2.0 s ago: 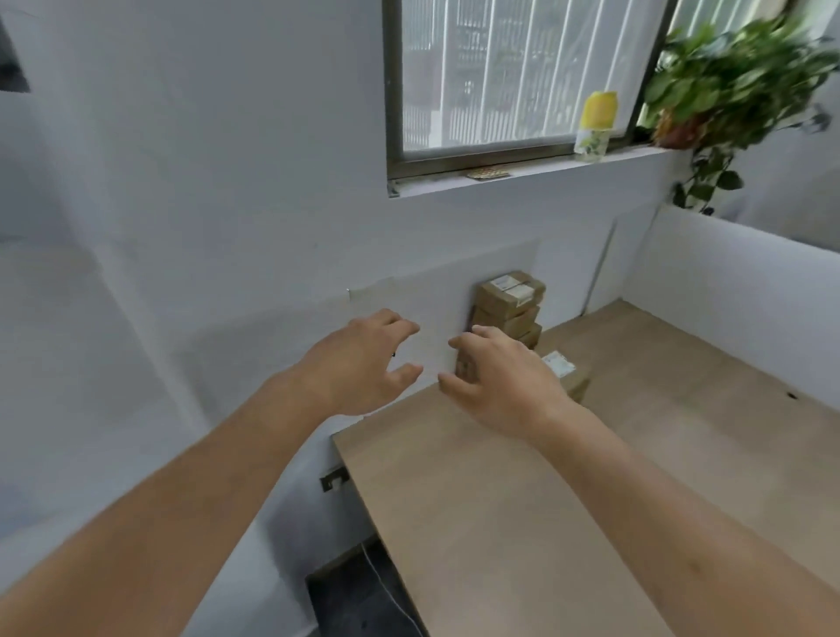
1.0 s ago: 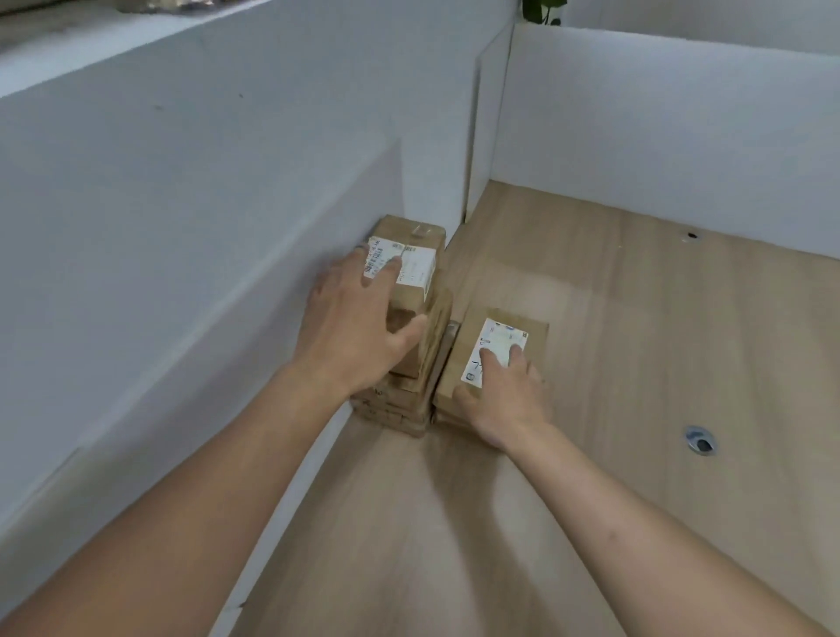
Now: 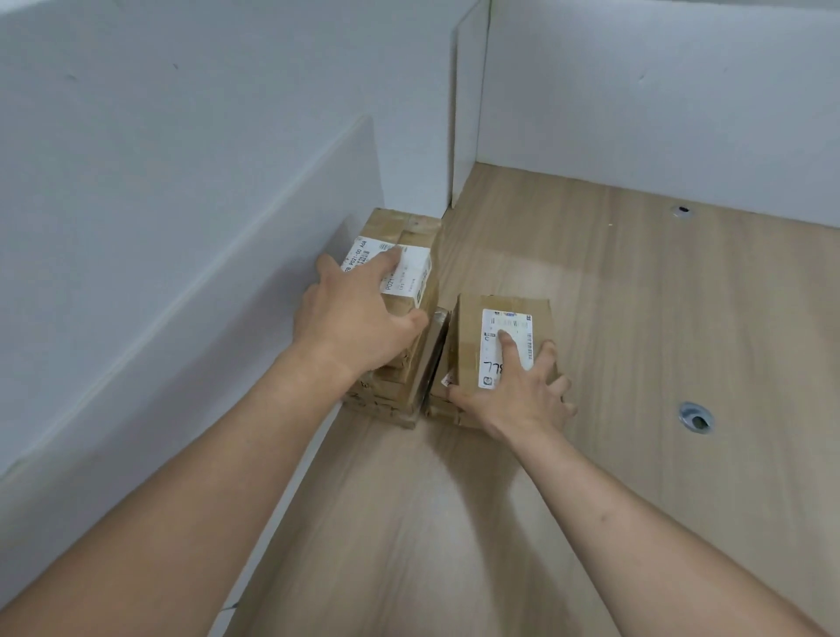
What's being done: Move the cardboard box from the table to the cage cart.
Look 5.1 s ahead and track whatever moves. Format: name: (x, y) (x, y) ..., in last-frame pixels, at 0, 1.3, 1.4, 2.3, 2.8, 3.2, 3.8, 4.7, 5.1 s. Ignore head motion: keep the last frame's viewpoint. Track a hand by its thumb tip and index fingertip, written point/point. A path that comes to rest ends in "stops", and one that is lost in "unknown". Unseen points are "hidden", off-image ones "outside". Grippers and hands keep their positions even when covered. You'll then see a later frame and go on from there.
small taped cardboard box: (394, 265) outside hidden hidden hidden hidden hidden hidden hidden
cardboard box marked 786: (503, 351) outside outside hidden hidden hidden hidden hidden outside

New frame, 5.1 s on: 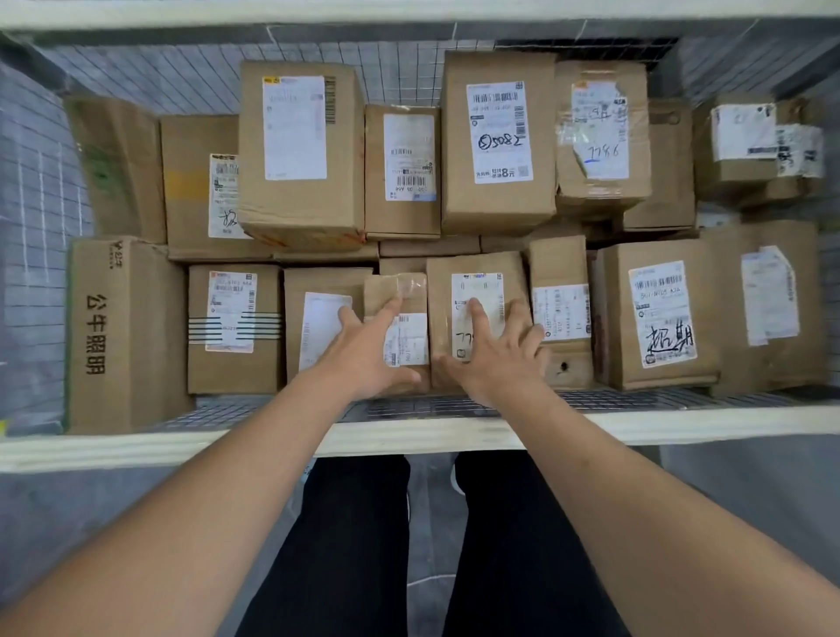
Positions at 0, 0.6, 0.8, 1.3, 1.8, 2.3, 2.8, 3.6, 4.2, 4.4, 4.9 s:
left hand: (419, 378)/(400, 291) (408, 349)/(426, 305) (410, 349)/(422, 303) (434, 358)/(437, 250) unknown
right hand: (433, 354)/(476, 300) (453, 358)/(446, 321) (454, 349)/(453, 323) (459, 378)/(485, 305) unknown

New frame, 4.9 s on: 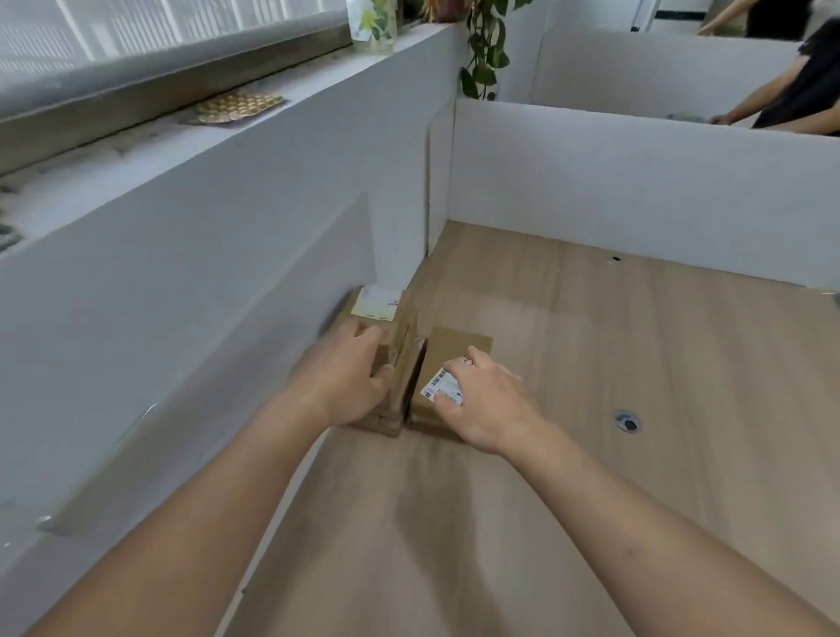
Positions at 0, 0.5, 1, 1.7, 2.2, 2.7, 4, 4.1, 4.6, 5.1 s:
small cardboard box with label at one end: (371, 323) (371, 323) (396, 329) (397, 336) (401, 406) outside hidden hidden hidden hidden
flat cardboard box with slanted label: (450, 377) (450, 377) (466, 415) (489, 403) (543, 426) (569, 560) outside hidden hidden hidden
left hand: (390, 364)/(382, 333) (402, 353)/(380, 316) (424, 355)/(404, 317) (419, 362)/(405, 314) (456, 455)/(407, 379) outside unknown
right hand: (438, 392)/(450, 377) (425, 404)/(438, 372) (432, 423)/(458, 403) (446, 418)/(484, 370) (501, 468)/(535, 382) outside/(545, 515) unknown

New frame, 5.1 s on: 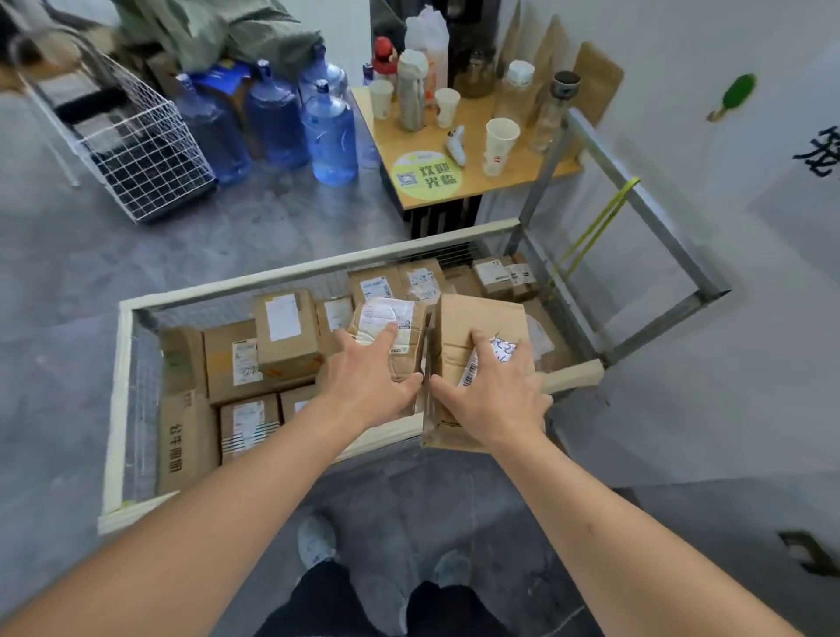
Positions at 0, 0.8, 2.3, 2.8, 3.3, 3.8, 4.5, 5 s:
small cardboard box with label at one end: (387, 339) (191, 388) (225, 429) (225, 429) (225, 429) (225, 429) hidden hidden
flat cardboard box with slanted label: (478, 369) (266, 387) (291, 416) (291, 416) (291, 416) (291, 416) hidden hidden
left hand: (424, 370)/(392, 319) (228, 404)/(204, 377) (247, 441)/(246, 409) (226, 386)/(225, 359) (228, 286)/(231, 247) (393, 202)/(395, 147) (747, 185)/(790, 130) outside
right hand: (428, 375)/(477, 332) (222, 393)/(264, 366) (273, 433)/(270, 395) (238, 392)/(256, 372) (233, 283)/(265, 271) (404, 211)/(433, 189) (773, 193)/(818, 184) outside

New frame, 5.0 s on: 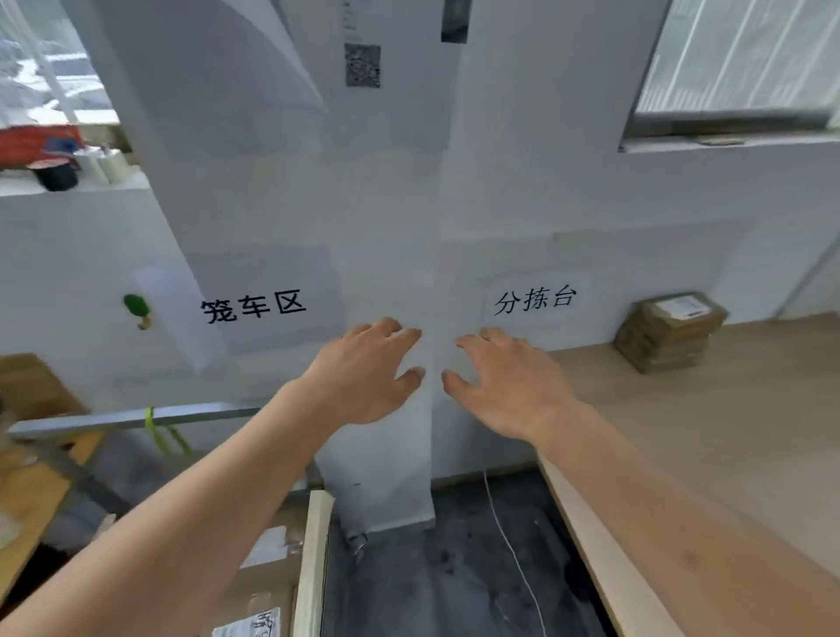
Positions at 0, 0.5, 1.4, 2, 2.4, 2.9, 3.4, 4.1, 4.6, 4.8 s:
slim taped cardboard box with barcode label: (679, 315) (679, 315) (679, 315) (696, 317) (694, 326) (747, 367) (753, 382) (808, 346) (766, 339) (727, 335)
cardboard box with red-marked label: (660, 348) (660, 348) (660, 348) (660, 348) (660, 348) (675, 340) (679, 349) (706, 309) (666, 309) (630, 314)
left hand: (426, 361)/(421, 324) (614, 319)/(607, 295) (658, 308)/(657, 304) (644, 320)/(665, 299) (634, 327)/(645, 326) (684, 350)/(678, 325) (690, 361)/(691, 332) (729, 326)/(719, 284) (709, 328)/(675, 279) (675, 332)/(635, 283)
right hand: (443, 370)/(460, 342) (625, 335)/(638, 329) (674, 311)/(688, 321) (678, 309)/(706, 313) (664, 311)/(710, 313) (708, 346)/(757, 350) (714, 359)/(764, 364) (753, 327)/(820, 322) (729, 332)/(783, 313) (694, 335)/(742, 313)

